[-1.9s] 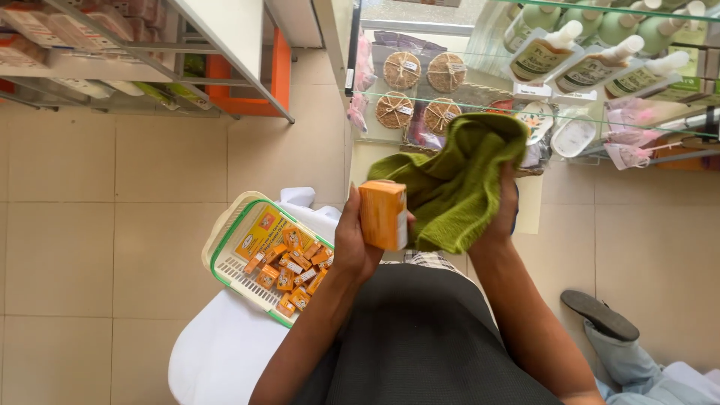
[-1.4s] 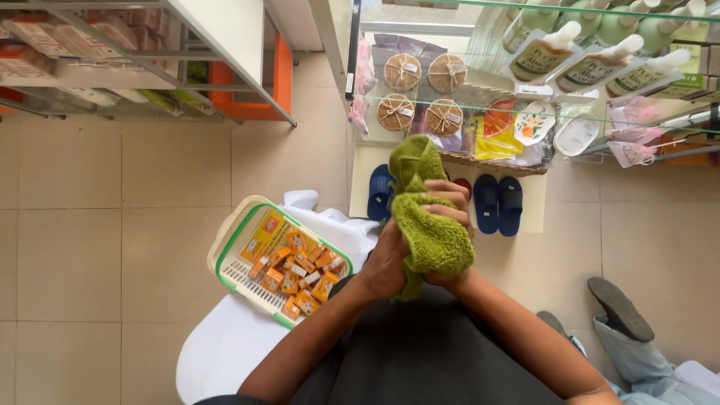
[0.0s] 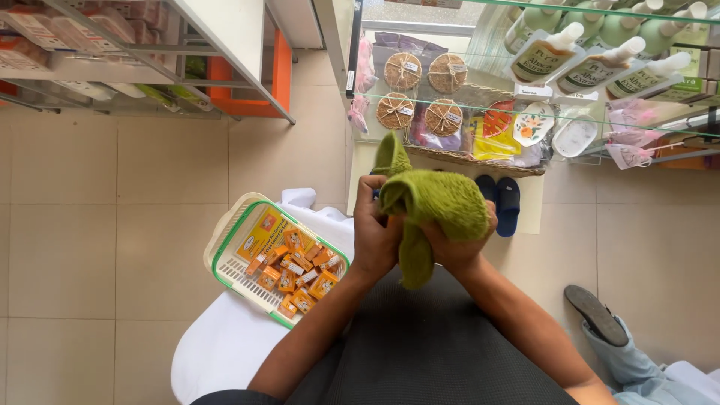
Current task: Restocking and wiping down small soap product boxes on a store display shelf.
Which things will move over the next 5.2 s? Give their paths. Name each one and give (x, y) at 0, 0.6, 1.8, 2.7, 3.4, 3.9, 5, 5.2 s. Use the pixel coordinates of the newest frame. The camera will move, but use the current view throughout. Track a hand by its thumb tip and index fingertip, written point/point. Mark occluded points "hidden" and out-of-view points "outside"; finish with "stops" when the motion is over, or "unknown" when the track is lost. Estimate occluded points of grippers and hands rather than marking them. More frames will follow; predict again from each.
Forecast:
green cloth: (433, 208) (423, 184) (441, 136) (430, 81) (422, 76) (418, 86) (330, 272) (332, 281)
small orange soap box: hidden (381, 189) (423, 69) (412, 29) (406, 28) (402, 27) hidden hidden
left hand: (415, 207)/(394, 185) (374, 187)/(391, 187) (421, 65)/(398, 60) (402, 31)/(391, 26) (401, 23)/(391, 17) (399, 40)/(391, 26) (309, 283)/(306, 276) (317, 294)/(311, 293)
right hand: (416, 215)/(437, 195) (415, 183)/(432, 160) (426, 119)/(444, 79) (425, 47)/(424, 35) (420, 38)/(423, 23) (417, 43)/(417, 31) (308, 272)/(310, 266) (307, 286)/(312, 272)

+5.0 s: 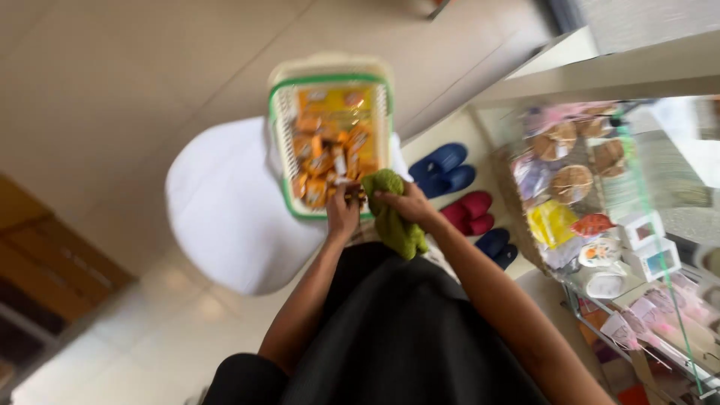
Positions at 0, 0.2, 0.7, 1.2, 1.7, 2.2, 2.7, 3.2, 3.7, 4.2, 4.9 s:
green cloth: (393, 214) (383, 219) (391, 210) (406, 203) (493, 196) (532, 246) (583, 285) (563, 291) (607, 292) (619, 313) (547, 310)
small orange soap box: hidden (338, 195) (344, 186) (357, 184) (415, 207) (516, 246) (541, 253) (572, 262) (581, 334) (634, 341) (691, 255)
left hand: (355, 194)/(357, 185) (341, 201)/(335, 194) (342, 191)/(329, 174) (360, 190)/(346, 180) (458, 229)/(475, 189) (526, 267)/(522, 233) (581, 251)/(594, 227) (584, 275)/(588, 242) (562, 358)/(625, 307) (596, 350)/(642, 326) (640, 252)/(708, 254)
right hand: (378, 195)/(377, 186) (360, 201)/(368, 189) (382, 196)/(393, 178) (405, 198)/(416, 180) (479, 193)/(503, 177) (574, 233)/(550, 218) (544, 285)/(590, 271) (598, 287)/(600, 262) (591, 304)/(610, 283) (622, 328)/(616, 298) (583, 314)/(572, 295)

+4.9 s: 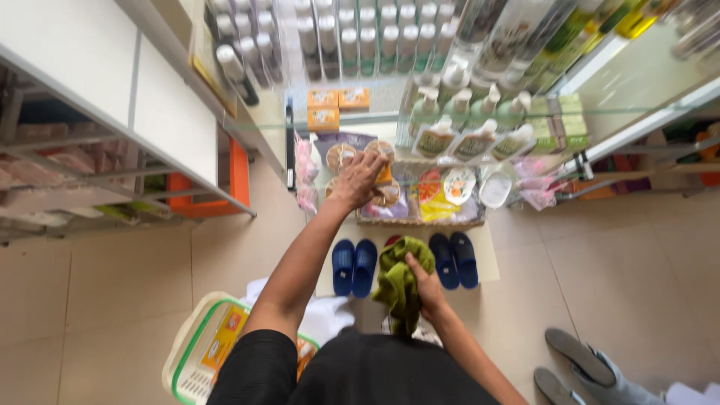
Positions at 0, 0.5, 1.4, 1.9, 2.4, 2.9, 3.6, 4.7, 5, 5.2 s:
green cloth: (402, 279) (403, 251) (371, 186) (369, 179) (369, 179) (324, 234) (288, 375) (255, 364) (229, 337) (272, 318)
small orange soap box: (382, 173) (380, 171) (367, 139) (359, 130) (359, 128) stops
small orange soap box: hidden hidden hidden hidden hidden hidden (277, 404) (247, 386) (250, 360) (252, 336)
left hand: (381, 196)/(386, 163) (379, 193)/(384, 152) (337, 166)/(329, 133) (335, 162)/(326, 133) (334, 162)/(327, 133) (327, 251)/(319, 239) (290, 402)/(279, 404) (247, 392)/(239, 385) (254, 342)/(245, 331) (260, 343)/(248, 323)
right hand: (410, 256)/(403, 251) (401, 234)/(400, 230) (356, 177)/(351, 140) (353, 168)/(346, 131) (353, 166)/(344, 129) (313, 230)/(314, 215) (278, 387)/(272, 367) (245, 372)/(245, 346) (228, 356)/(220, 322) (254, 299)/(256, 292)

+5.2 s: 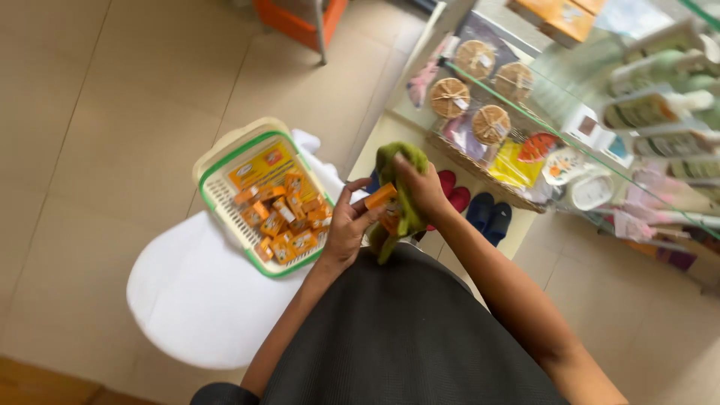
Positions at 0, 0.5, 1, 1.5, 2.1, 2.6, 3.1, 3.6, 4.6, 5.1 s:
green cloth: (397, 191) (486, 200) (496, 226) (538, 169) (539, 114) (537, 95) (543, 98) (434, 172) (364, 241) (364, 232)
small orange soap box: (381, 199) (431, 179) (466, 177) (504, 89) (509, 58) (514, 39) (515, 40) (509, 38) stops
left hand: (380, 209)/(370, 181) (449, 202)/(428, 179) (496, 194)/(490, 161) (538, 91)/(534, 64) (541, 48)/(528, 37) (538, 36)/(534, 11) (541, 41)/(533, 8) (414, 161)/(413, 156) (295, 220)/(284, 229) (294, 212)/(275, 204)
right hand: (396, 161)/(389, 153) (478, 190)/(482, 172) (500, 205)/(504, 186) (527, 166)/(555, 138) (538, 104)/(560, 67) (538, 83)/(565, 46) (545, 84)/(569, 48) (427, 174)/(433, 152) (352, 242)/(358, 229) (356, 233)/(361, 220)

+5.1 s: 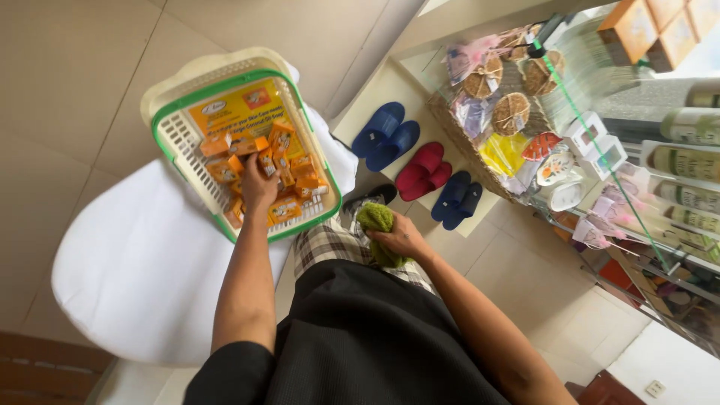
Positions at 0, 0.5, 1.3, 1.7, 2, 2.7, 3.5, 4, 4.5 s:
green cloth: (379, 231) (388, 234) (478, 221) (619, 308) (638, 321) (637, 340) (623, 317) (607, 286) (666, 249)
small orange soap box: (267, 164) (260, 185) (474, 234) (526, 263) (565, 285) (655, 335) (682, 217) (682, 181) (701, 184)
left hand: (277, 169)/(251, 153) (269, 182)/(251, 175) (459, 234)/(459, 204) (549, 242)/(564, 229) (550, 265)/(556, 264) (623, 324)/(621, 270) (662, 211)/(639, 185) (675, 173)/(661, 144) (676, 182)/(674, 144)
right hand: (370, 232)/(375, 212) (376, 233)/(381, 211) (496, 205)/(485, 177) (611, 315)/(654, 274) (631, 321)/(660, 303) (613, 347)/(653, 320) (632, 308)/(665, 296) (632, 277)/(630, 260) (655, 246)/(715, 225)

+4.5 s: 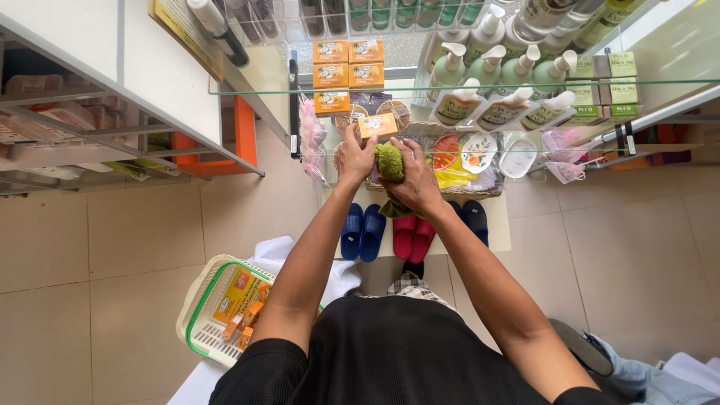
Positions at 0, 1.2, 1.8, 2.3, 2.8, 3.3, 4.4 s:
green cloth: (391, 174) (379, 153) (318, 287) (288, 325) (314, 300) (306, 303) (283, 266)
small orange soap box: (378, 125) (364, 103) (344, 126) stops
small orange soap box: hidden hidden hidden (322, 325) (322, 325) (310, 323) (298, 271)
left hand: (374, 135)/(353, 124) (354, 133)/(346, 113) (303, 282)/(302, 275) (296, 339)/(291, 336) (296, 342)/(289, 331) (289, 341)/(285, 334) (271, 302)/(265, 291)
right hand: (378, 181)/(394, 138) (364, 149)/(373, 104) (325, 303)/(313, 275) (292, 336)/(277, 318) (314, 312)/(304, 292) (306, 315)/(296, 295) (264, 263)/(267, 251)

